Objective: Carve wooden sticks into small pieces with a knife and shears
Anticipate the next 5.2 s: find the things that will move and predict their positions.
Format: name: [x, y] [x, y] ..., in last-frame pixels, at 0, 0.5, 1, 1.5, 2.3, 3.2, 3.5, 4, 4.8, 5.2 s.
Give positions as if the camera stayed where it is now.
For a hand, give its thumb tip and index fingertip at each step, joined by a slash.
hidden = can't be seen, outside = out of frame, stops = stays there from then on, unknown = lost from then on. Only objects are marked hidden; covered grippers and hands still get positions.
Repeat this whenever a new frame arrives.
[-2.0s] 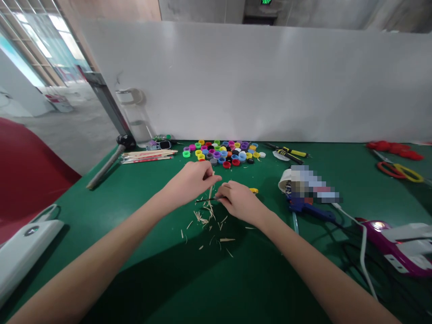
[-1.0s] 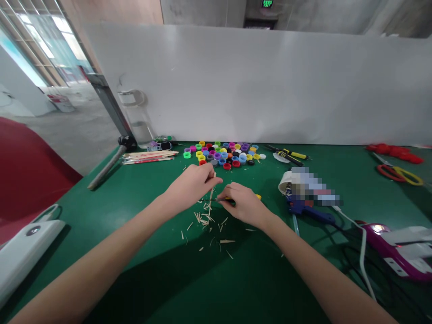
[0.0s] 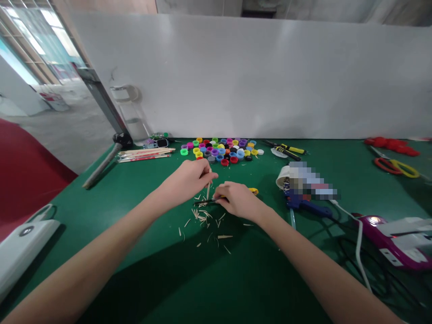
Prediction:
left hand: [215, 174]/[207, 181] [212, 172]/[206, 179] [213, 173]/[207, 180] [212, 172]/[207, 179] [211, 171]/[208, 180] [210, 171]/[208, 180] [210, 171]/[210, 181] [210, 171]/[210, 181] [209, 174]/[209, 182] [215, 180]/[211, 188]

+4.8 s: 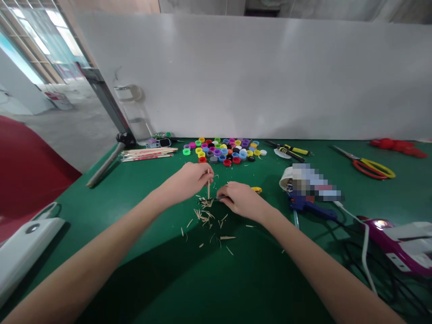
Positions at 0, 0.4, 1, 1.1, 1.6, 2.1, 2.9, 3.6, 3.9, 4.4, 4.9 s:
left hand: [213, 175]/[212, 184] [219, 181]/[215, 189] [216, 179]/[205, 183] [216, 179]/[204, 183] [217, 179]/[203, 184] [219, 180]/[206, 187] [220, 180]/[209, 188] stops

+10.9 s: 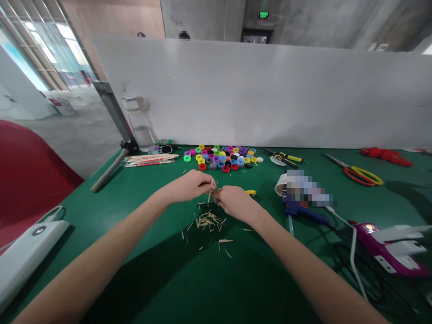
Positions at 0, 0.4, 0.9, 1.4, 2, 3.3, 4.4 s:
left hand: [214, 187]/[212, 196] [214, 183]/[207, 191] [215, 184]/[204, 190] [216, 183]/[203, 189] [214, 184]/[207, 193] stops

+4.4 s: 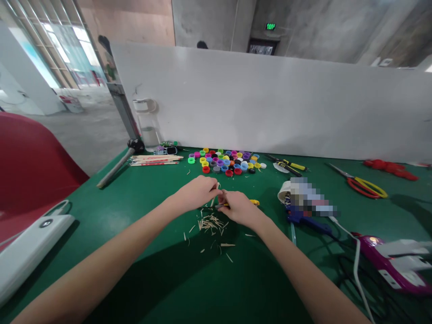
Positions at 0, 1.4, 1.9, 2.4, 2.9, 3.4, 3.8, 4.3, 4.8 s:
left hand: [221, 190]/[211, 197] [217, 188]/[211, 193] [218, 189]/[210, 194] [219, 194]/[214, 201] [214, 188]/[218, 185] [216, 183]/[216, 187] [216, 184]/[216, 182] [218, 187]/[212, 187] [219, 188]/[210, 186]

